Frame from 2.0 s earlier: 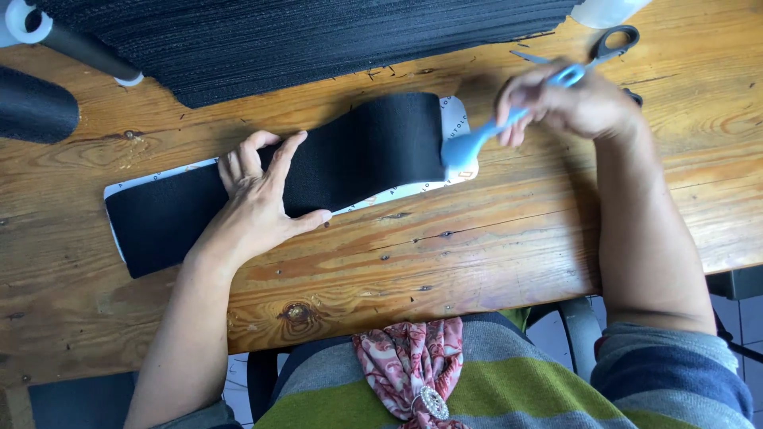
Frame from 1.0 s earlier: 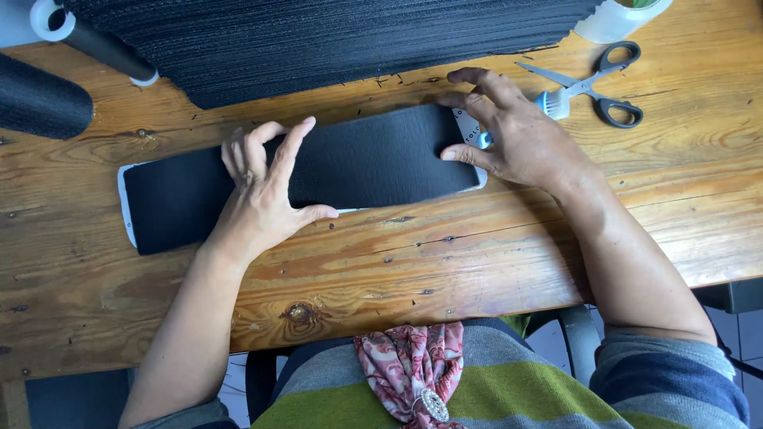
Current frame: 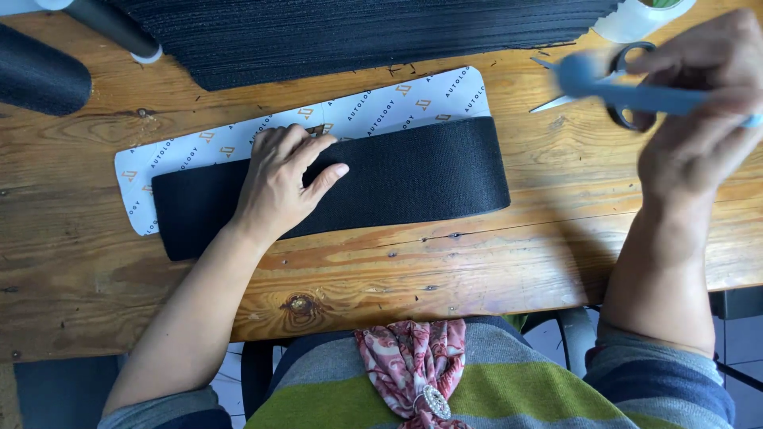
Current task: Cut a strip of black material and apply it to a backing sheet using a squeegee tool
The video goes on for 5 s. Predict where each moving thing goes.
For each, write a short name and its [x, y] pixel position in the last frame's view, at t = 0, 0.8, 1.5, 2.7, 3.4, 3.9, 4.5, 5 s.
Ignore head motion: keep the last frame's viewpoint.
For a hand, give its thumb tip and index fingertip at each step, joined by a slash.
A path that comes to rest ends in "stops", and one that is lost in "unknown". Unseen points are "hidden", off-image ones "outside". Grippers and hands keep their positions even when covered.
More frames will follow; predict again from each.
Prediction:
black fabric strip: [336, 187] [337, 190] [337, 190] [305, 177] [304, 176] [307, 175] [333, 181] [331, 172]
light blue brush: [650, 98] [412, 160] [420, 183] [424, 160] [513, 73] [520, 108] [542, 107] [539, 113]
left hand: [346, 168]/[334, 141] [353, 174]/[344, 140] [338, 162]/[351, 143] [292, 145]/[309, 133] [292, 147]/[306, 131] [293, 149]/[306, 131] [326, 151]/[337, 132] [319, 145]/[303, 108]
right hand: [740, 105]/[635, 68] [434, 150]/[442, 185] [456, 160]/[462, 190] [446, 140]/[450, 175] [576, 36]/[552, 88] [554, 38]/[564, 94] [461, 128]/[448, 103] [450, 137]/[435, 98]

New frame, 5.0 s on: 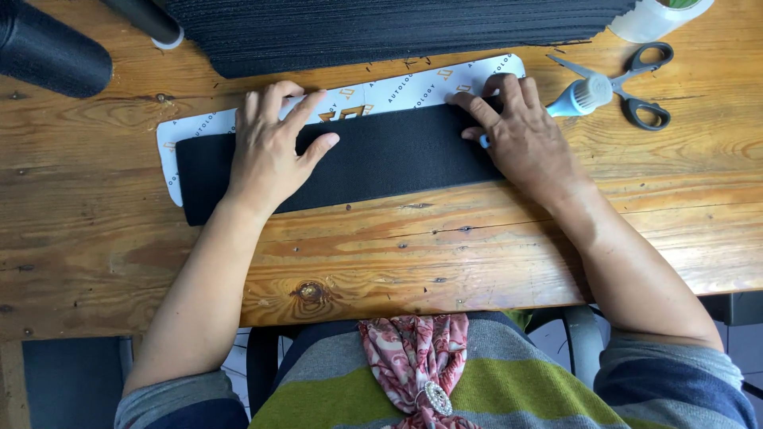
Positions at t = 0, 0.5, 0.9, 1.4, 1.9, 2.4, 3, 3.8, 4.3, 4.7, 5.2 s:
black fabric strip: [346, 162] [361, 150] [374, 141] [377, 144] [389, 143] [383, 143] [391, 145] [392, 137] [388, 138] [368, 130] [361, 120]
white printed backing sheet: [341, 107] [396, 97] [381, 185] stops
light blue brush: [554, 108] [571, 100] [575, 93] [467, 106] [423, 174] [438, 146] [420, 124] [384, 203] [459, 157] [598, 80] [547, 95]
left hand: [336, 134]/[322, 97] [371, 183]/[360, 108] [372, 183]/[352, 105] [373, 184]/[362, 126] [375, 200]/[367, 110] [381, 205]/[362, 102] [345, 205]/[339, 100] [305, 205]/[305, 120] [302, 206]/[298, 116] [273, 189]/[263, 102] [269, 188]/[260, 101]
right hand: [464, 131]/[451, 91] [482, 111]/[474, 78] [563, 135]/[539, 84] [505, 81]/[474, 109] [432, 140]/[428, 185] [456, 110]/[434, 154] [441, 115]/[421, 123] [403, 190]/[388, 210] [524, 123]/[487, 172] [549, 79]/[561, 80] [514, 95]/[502, 80]

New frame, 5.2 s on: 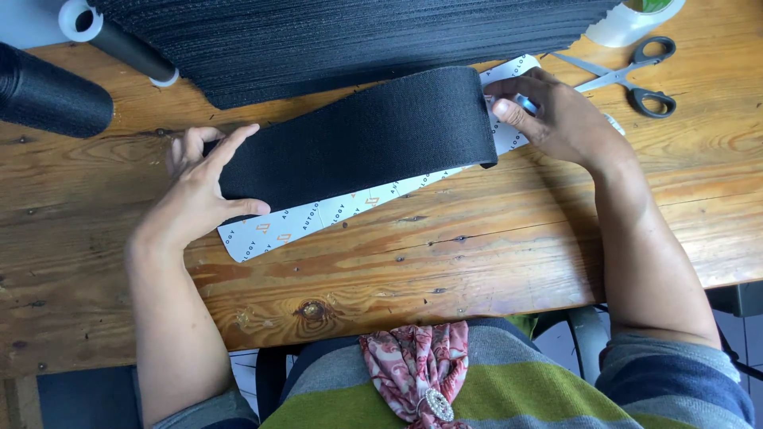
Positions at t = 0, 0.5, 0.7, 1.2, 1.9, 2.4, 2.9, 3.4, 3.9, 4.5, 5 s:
black fabric strip: [352, 141] [350, 141] [351, 140] [325, 149] [325, 150] [359, 134] [372, 148] [366, 147] [361, 153] [353, 164] [353, 170]
white printed backing sheet: [381, 193] [381, 193] [381, 193] [381, 193] [381, 193] [381, 193] [381, 193] [381, 193] [371, 198] [368, 204] [375, 206]
light blue brush: [528, 105] [518, 116] [521, 114] [506, 128] [512, 158] [590, 129] [631, 130] [619, 134] stops
left hand: [268, 211]/[254, 129] [268, 211]/[256, 129] [270, 212]/[257, 130] [271, 212]/[259, 131] [270, 215]/[260, 132] [269, 216]/[258, 135] [265, 225]/[268, 145] [262, 215]/[269, 152] [284, 226]/[278, 160] [326, 221]/[334, 158] [369, 213]/[354, 154]
right hand: [496, 107]/[485, 92] [485, 117]/[488, 113] [487, 114]/[480, 83] [473, 143]/[455, 107] [424, 186]/[422, 103] [514, 119]/[499, 87] [510, 166]/[505, 128] [484, 152]/[521, 99] [493, 143]/[506, 79] [497, 154]/[504, 91] [493, 162]/[504, 98]

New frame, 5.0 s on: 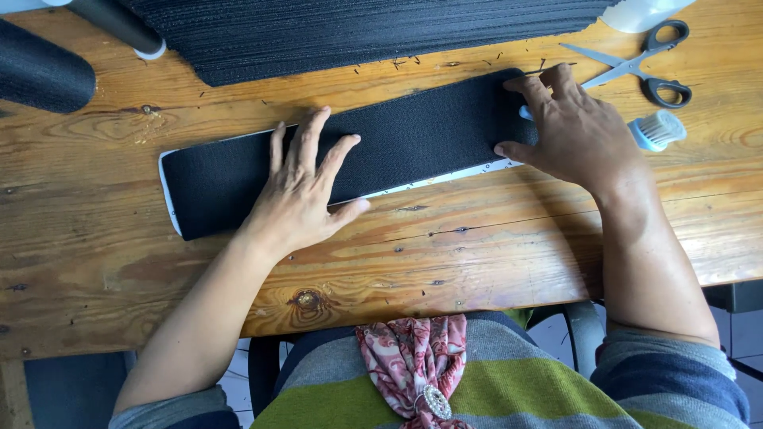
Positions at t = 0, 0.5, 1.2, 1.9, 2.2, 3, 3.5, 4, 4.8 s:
black fabric strip: [352, 155] [345, 156] [340, 154] [342, 150] [336, 160] stops
white printed backing sheet: [376, 194] [389, 190] [394, 188] [412, 183] stops
light blue brush: [632, 130] [624, 128] [624, 125] [705, 52] [606, 87] [518, 70] [568, 50] [477, 114] [458, 141]
left hand: [368, 202]/[354, 138] [374, 195]/[363, 135] [379, 190]/[371, 137] [401, 187]/[418, 135] [403, 182]/[408, 131] [400, 180]/[397, 131] [400, 180]/[398, 131] [403, 181]/[391, 124] [408, 186]/[382, 103]
right hand: [499, 150]/[514, 82] [496, 159]/[509, 92] [494, 184]/[511, 99] [696, 25]/[648, 40] [712, 20]/[625, 44] [573, 16]/[544, 51] outside/[602, 31] [514, 55]/[493, 96] [482, 88]/[464, 133]

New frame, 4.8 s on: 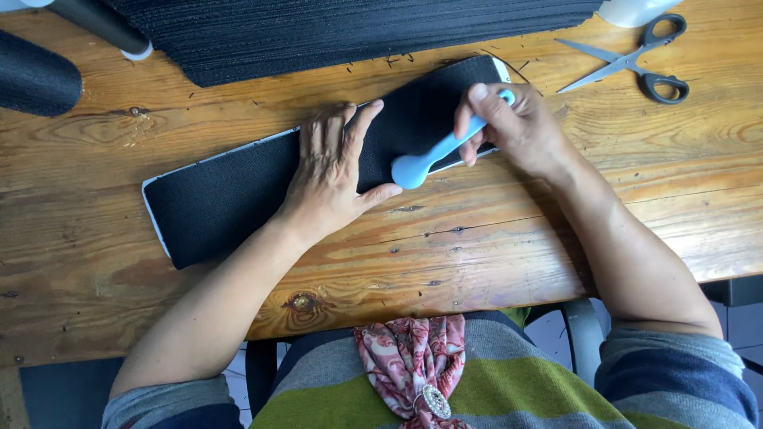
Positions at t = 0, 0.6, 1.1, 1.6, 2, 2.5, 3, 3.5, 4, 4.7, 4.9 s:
black fabric strip: [325, 164] [329, 163] [331, 163] [339, 158] [362, 150] [358, 151] [363, 147] [364, 148] [363, 145] [354, 146] [348, 150]
white printed backing sheet: [280, 135] [280, 135] [280, 135] [412, 182] [411, 181] [389, 189] [389, 187] [389, 187] [389, 187] [381, 188] [376, 195]
light blue brush: [451, 143] [489, 89] [470, 92] [498, 63] [520, 55] [495, 81] [467, 79] [432, 120] [463, 99] [466, 103] [472, 103]
left hand: [402, 188]/[373, 104] [402, 186]/[375, 103] [403, 188]/[375, 102] [403, 186]/[380, 99] [348, 198]/[329, 115] [355, 195]/[339, 129] [361, 198]/[335, 118] [364, 198]/[339, 116] [330, 208]/[312, 115] [310, 208]/[301, 119] [293, 211]/[295, 134]
right hand: [474, 89]/[457, 134] [535, 31]/[505, 73] [497, 63]/[492, 74] [542, 19]/[520, 53] [569, 9]/[547, 46] [527, 37]/[508, 72] [499, 52]/[480, 74] [458, 100]/[448, 117] [487, 67]/[474, 97] [493, 75]/[476, 98] [502, 79]/[498, 88]

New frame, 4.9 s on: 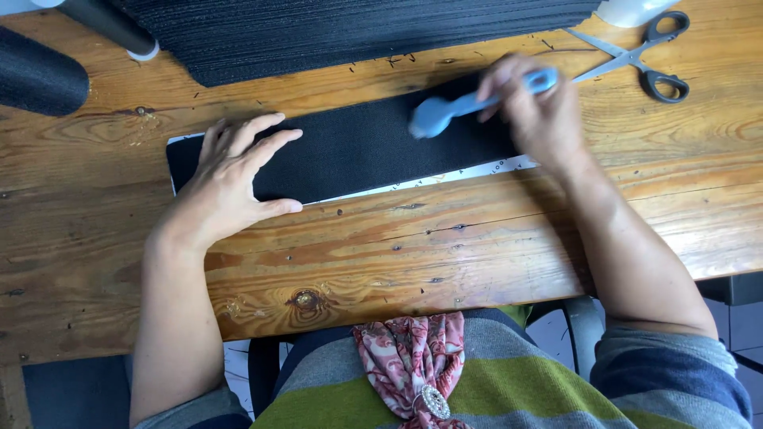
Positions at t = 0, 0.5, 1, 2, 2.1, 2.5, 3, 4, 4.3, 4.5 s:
black fabric strip: [352, 149] [336, 147] [319, 140] [333, 140] [333, 136] [320, 132] [328, 129] stops
white printed backing sheet: [381, 189] [334, 88] stops
light blue brush: [475, 102] [610, 38] [615, 85] [611, 85] [612, 85] [644, 85] [600, 83] stops
left hand: [298, 209]/[300, 133] [275, 207]/[282, 136] [260, 203]/[262, 131] [250, 177]/[222, 97] [229, 161]/[202, 105] [172, 153]/[151, 160] [239, 187]/[218, 146] [306, 173]/[284, 102] [317, 183]/[295, 105] [314, 180]/[297, 106]
right hand: [504, 77]/[500, 87] [601, 19]/[589, 23] [494, 95]/[514, 48] [473, 129]/[468, 71] [482, 117]/[479, 76] [508, 109]/[505, 121] [507, 130]/[476, 145] [484, 165]/[474, 120] stops

